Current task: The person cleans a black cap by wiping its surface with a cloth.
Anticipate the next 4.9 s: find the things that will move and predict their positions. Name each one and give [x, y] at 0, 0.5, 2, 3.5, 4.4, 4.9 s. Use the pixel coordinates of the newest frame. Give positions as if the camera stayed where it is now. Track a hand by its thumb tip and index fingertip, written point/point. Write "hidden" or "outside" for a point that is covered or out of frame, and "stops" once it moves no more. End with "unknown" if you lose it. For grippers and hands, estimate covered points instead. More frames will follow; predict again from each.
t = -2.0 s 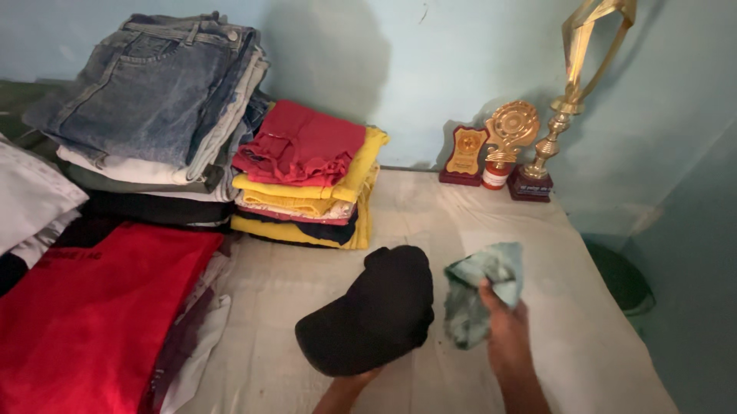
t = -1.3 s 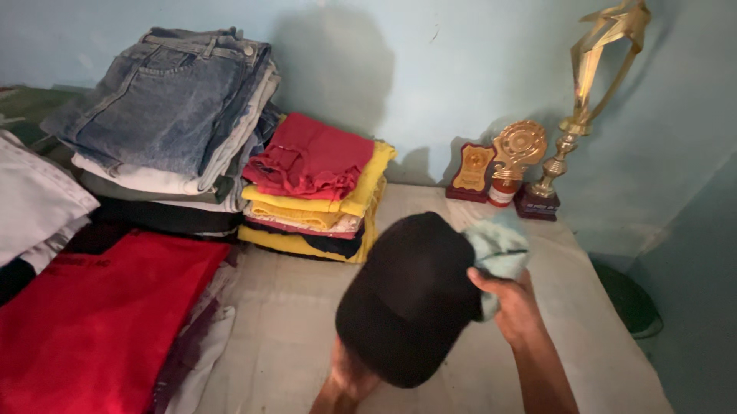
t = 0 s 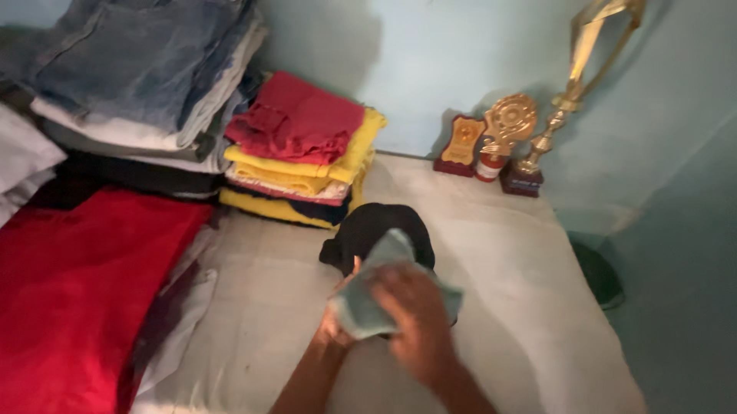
black baseball cap: [380, 241] [386, 255] [381, 257] [384, 262] [382, 256] [379, 250]
light teal cleaning cloth: [386, 287] [454, 277] [443, 266] [447, 273] [454, 292] [430, 293]
left hand: [352, 258]/[392, 261] [352, 242]/[389, 241] [345, 245]/[384, 244] stops
right hand: [405, 322]/[383, 276] [457, 297]/[444, 260] [450, 281]/[440, 250] [467, 310]/[451, 265] [475, 316]/[455, 279] [456, 306]/[437, 281]

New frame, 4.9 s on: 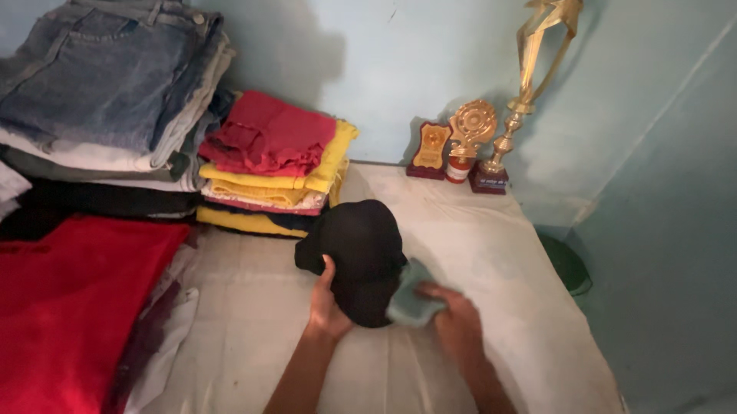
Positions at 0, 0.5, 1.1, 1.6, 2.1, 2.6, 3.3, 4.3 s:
black baseball cap: [359, 260] [360, 256] [367, 246] [364, 250] [368, 274] [371, 257] [354, 282] [362, 273]
light teal cleaning cloth: [412, 297] [370, 285] [355, 284] [371, 300] [422, 269] [349, 291] [372, 224] [420, 279]
right hand: [438, 307]/[418, 285] [404, 295]/[388, 266] [384, 309]/[366, 277] [394, 326]/[363, 302] [442, 291]/[433, 260] [382, 301]/[370, 269] [381, 260]/[364, 226] [452, 307]/[433, 278]

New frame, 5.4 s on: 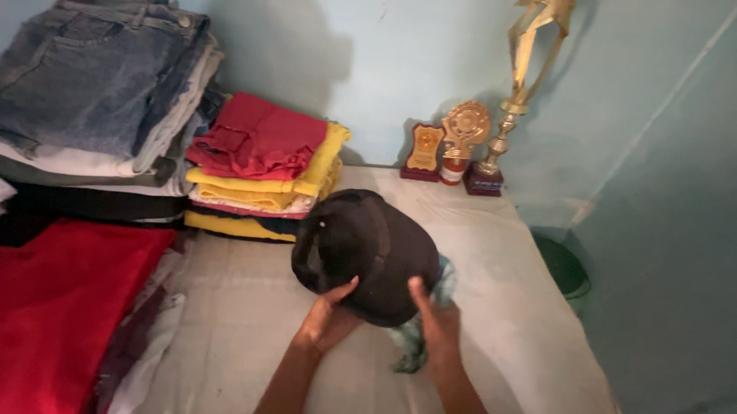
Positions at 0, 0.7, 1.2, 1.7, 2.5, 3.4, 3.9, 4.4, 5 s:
black baseball cap: [366, 258] [368, 239] [357, 251] [358, 253] [365, 250] [340, 247] [348, 248] [345, 244] [345, 243]
light teal cleaning cloth: [417, 328] [393, 282] [448, 286] [442, 279] [365, 254] [384, 365] [574, 285] [488, 366] [479, 401]
left hand: [351, 280]/[371, 269] [340, 272]/[368, 271] [330, 266]/[356, 259] [338, 271]/[359, 265] [356, 291]/[368, 277] [344, 283]/[349, 266] [351, 282]/[352, 262] stops
right hand: [423, 280]/[428, 283] [377, 305]/[362, 268] [443, 314]/[425, 282] [442, 302]/[429, 262] [367, 274]/[346, 241] [397, 393]/[372, 366] [597, 323]/[586, 285] [508, 397]/[487, 358] outside/[472, 388]

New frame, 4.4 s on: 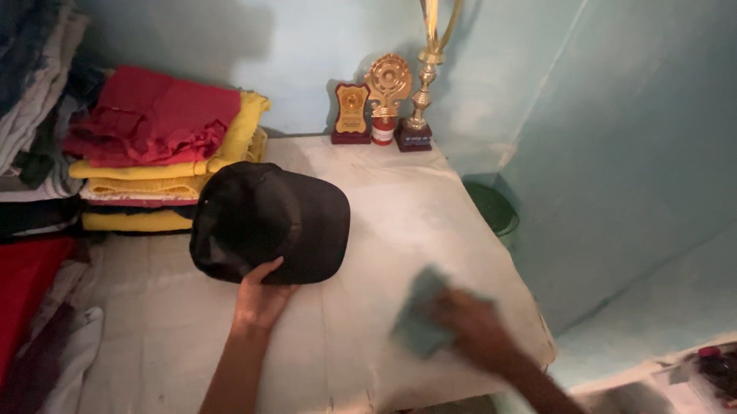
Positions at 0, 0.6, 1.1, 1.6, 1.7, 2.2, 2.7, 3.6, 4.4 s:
black baseball cap: [269, 223] [268, 222] [264, 220] [264, 223] [264, 223] [250, 191] [172, 165] [212, 207] [225, 211]
light teal cleaning cloth: [428, 315] [422, 349] [448, 259] [369, 305] [401, 275] [412, 213] [264, 313] [323, 204] [333, 172]
left hand: [279, 261]/[278, 240] [278, 259]/[278, 240] [273, 258]/[274, 239] [270, 259]/[273, 241] [269, 258]/[272, 240] [252, 233]/[253, 206] [193, 212]/[198, 184] [222, 230]/[225, 215] [231, 234]/[229, 221]
right hand: [449, 339]/[426, 308] [457, 365]/[413, 338] [483, 291]/[457, 257] [381, 333]/[346, 306] [415, 301]/[384, 274] [441, 245]/[414, 214] [285, 336]/[247, 319] [315, 227]/[296, 213] [317, 173]/[318, 164]

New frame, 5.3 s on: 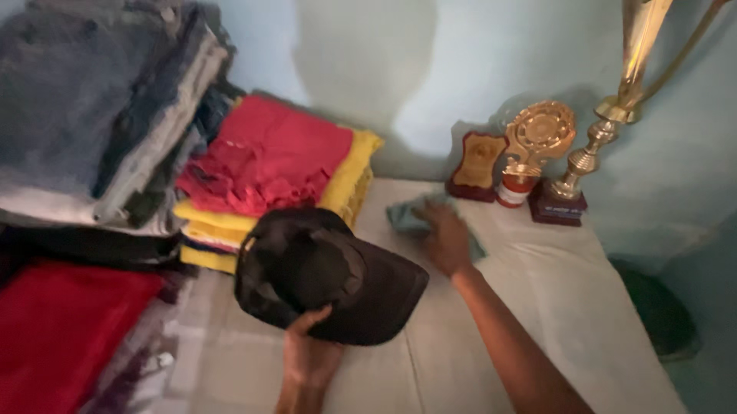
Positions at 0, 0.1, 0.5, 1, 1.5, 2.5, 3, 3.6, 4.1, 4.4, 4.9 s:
black baseball cap: [327, 277] [331, 285] [348, 280] [385, 287] [382, 275] [388, 256] [396, 246] [408, 256] stops
light teal cleaning cloth: [432, 225] [433, 235] [488, 244] [480, 256] [479, 250] [503, 248] [510, 245] [535, 270] [552, 273] [581, 284] [569, 277]
left hand: [326, 310]/[329, 289] [328, 312]/[332, 291] [338, 312]/[344, 286] [361, 309]/[377, 290] [360, 300]/[372, 279] [368, 275]/[378, 259] [388, 267]/[376, 250] [393, 276]/[385, 265] [390, 271]/[383, 263] [388, 270]/[378, 257] [393, 271]/[378, 254]
right hand: [426, 237]/[421, 214] [418, 243]/[413, 222] [477, 245]/[477, 222] [465, 262]/[461, 240] [471, 258]/[459, 234] [505, 262]/[496, 233] [499, 252]/[504, 226] [531, 276]/[524, 252] [547, 277]/[547, 254] [566, 278]/[572, 261] [552, 275]/[562, 253]

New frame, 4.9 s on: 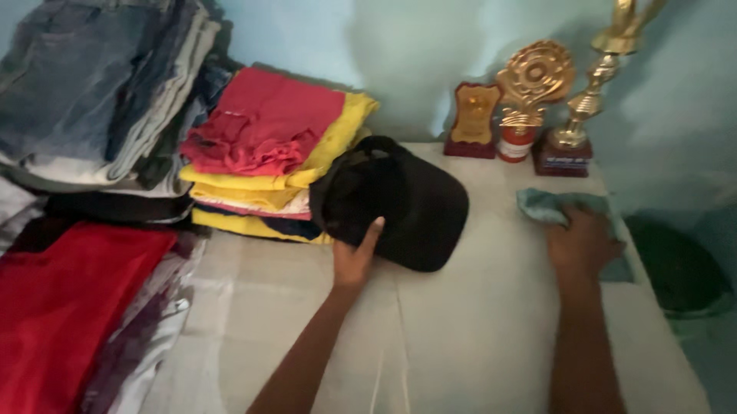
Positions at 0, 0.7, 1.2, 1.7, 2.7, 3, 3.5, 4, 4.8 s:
light teal cleaning cloth: [570, 227] [552, 222] [544, 230] [544, 230] [546, 230] [546, 229] [546, 230] [516, 222] [523, 210]
right hand: [552, 226]/[563, 203] [542, 227]/[543, 204] [534, 231]/[533, 212] [535, 235]/[531, 214] [533, 235]/[532, 215] [537, 237]/[537, 213] [537, 235]/[538, 214] [505, 239]/[489, 212] [517, 222]/[515, 201]

